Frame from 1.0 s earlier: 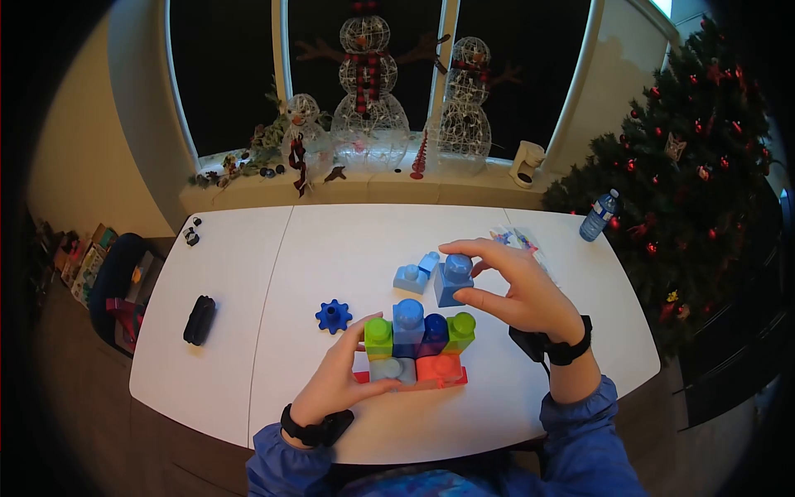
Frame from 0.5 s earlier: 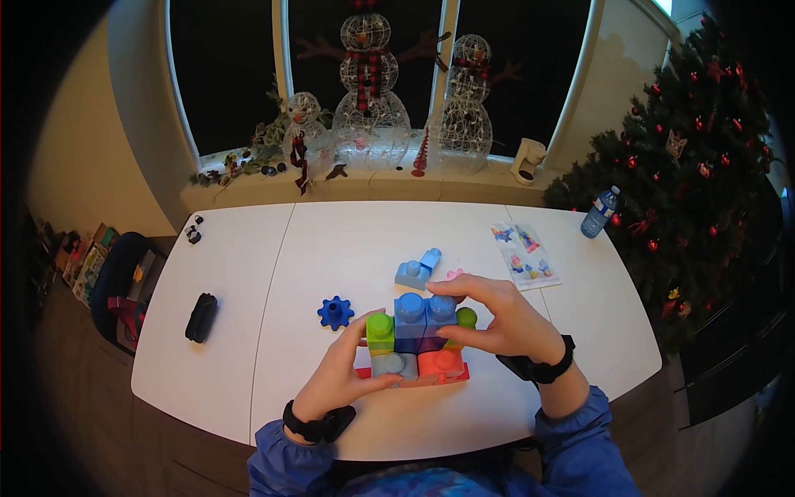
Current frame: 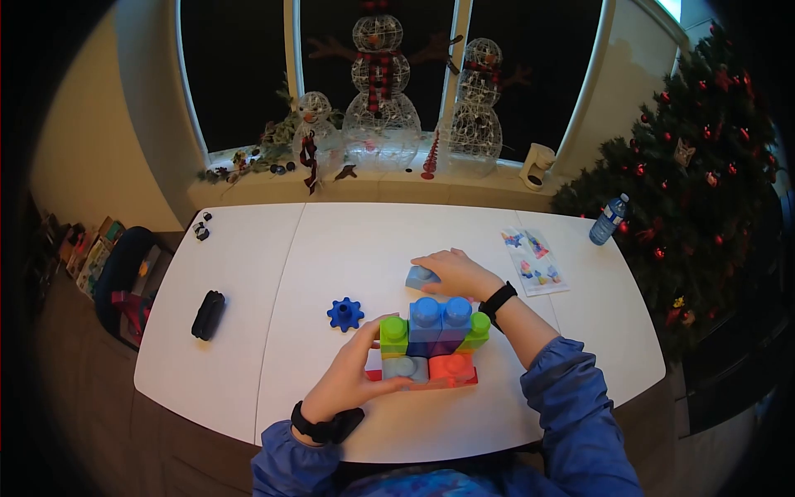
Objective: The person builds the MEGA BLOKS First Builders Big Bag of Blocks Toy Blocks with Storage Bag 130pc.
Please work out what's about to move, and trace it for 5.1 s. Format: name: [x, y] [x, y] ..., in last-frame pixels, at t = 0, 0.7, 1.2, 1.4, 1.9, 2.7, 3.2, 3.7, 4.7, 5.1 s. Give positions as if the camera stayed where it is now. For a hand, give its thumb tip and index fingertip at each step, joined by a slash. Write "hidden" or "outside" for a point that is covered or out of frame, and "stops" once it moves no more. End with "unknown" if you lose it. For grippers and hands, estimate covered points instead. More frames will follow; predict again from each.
multicolored block structure with red base: [429, 354] [429, 354] [428, 357] [427, 357] [428, 356] [429, 356] [428, 355] [430, 336] [430, 324] [432, 323]
medium blue single-stud block: [456, 318] [456, 318] [456, 318] [456, 318] [456, 318] [456, 318] [456, 318] [448, 302] [450, 287] [450, 287]
light blue wide rounded block: [421, 277] [442, 288] [442, 308] [442, 308] [443, 311] [443, 311] [443, 311] [441, 279] [440, 263] [440, 263]
light blue single-stud block: [454, 264] [454, 264] [454, 264] [454, 264] [451, 262] [455, 258] [457, 280] [448, 242] [449, 227] [449, 227]
dark blue gear piece: [345, 313] [345, 313] [345, 313] [345, 313] [345, 313] [345, 313] [345, 313] [345, 313] [357, 316] [395, 354]
left hand: [409, 382]/[396, 317] [410, 383]/[396, 318] [410, 384]/[395, 319] [408, 383]/[394, 318] [408, 382]/[393, 318] [410, 383]/[394, 320] [409, 383]/[394, 319] [409, 353]/[396, 292] [359, 325]/[344, 306] [400, 379]/[387, 345]
right hand: [424, 290]/[415, 264] [449, 303]/[446, 245] [445, 325]/[436, 276] [451, 328]/[437, 273] [437, 265]/[459, 253] [467, 284]/[469, 219] [459, 307]/[466, 249] [470, 313]/[470, 281] [466, 297]/[466, 272] [466, 298]/[466, 272]

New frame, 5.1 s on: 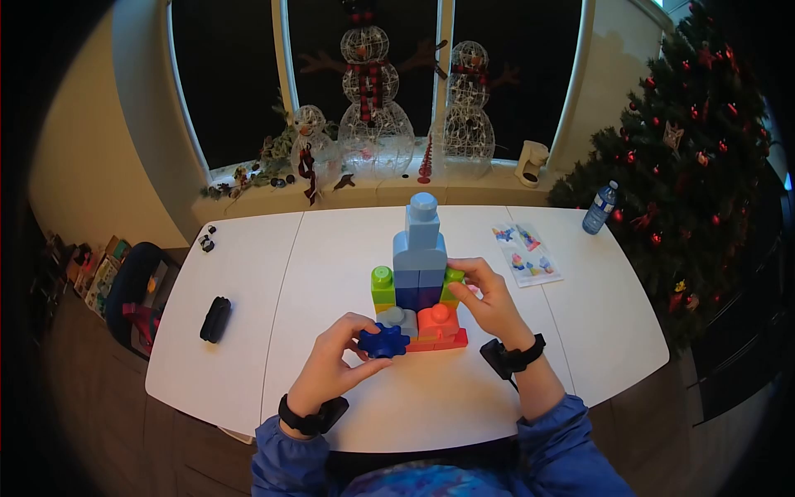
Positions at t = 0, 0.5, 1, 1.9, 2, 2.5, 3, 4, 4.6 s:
pink gear piece: hidden hidden hidden [469, 297] [475, 298] [438, 340] [438, 339] stops
left hand: [389, 365]/[375, 332] [398, 364]/[388, 331] [401, 353]/[378, 270] [406, 302]/[412, 287] [407, 302]/[412, 287] [406, 301]/[412, 289] [407, 301]/[411, 290] [381, 299]/[378, 267] [279, 326]/[260, 289]
right hand: [449, 287]/[447, 262] [450, 288]/[447, 263] [450, 287]/[448, 263] [469, 295]/[474, 285] [478, 301]/[483, 290] [446, 356]/[455, 349] [441, 354]/[452, 351] [458, 288]/[463, 265] [553, 304]/[560, 273]

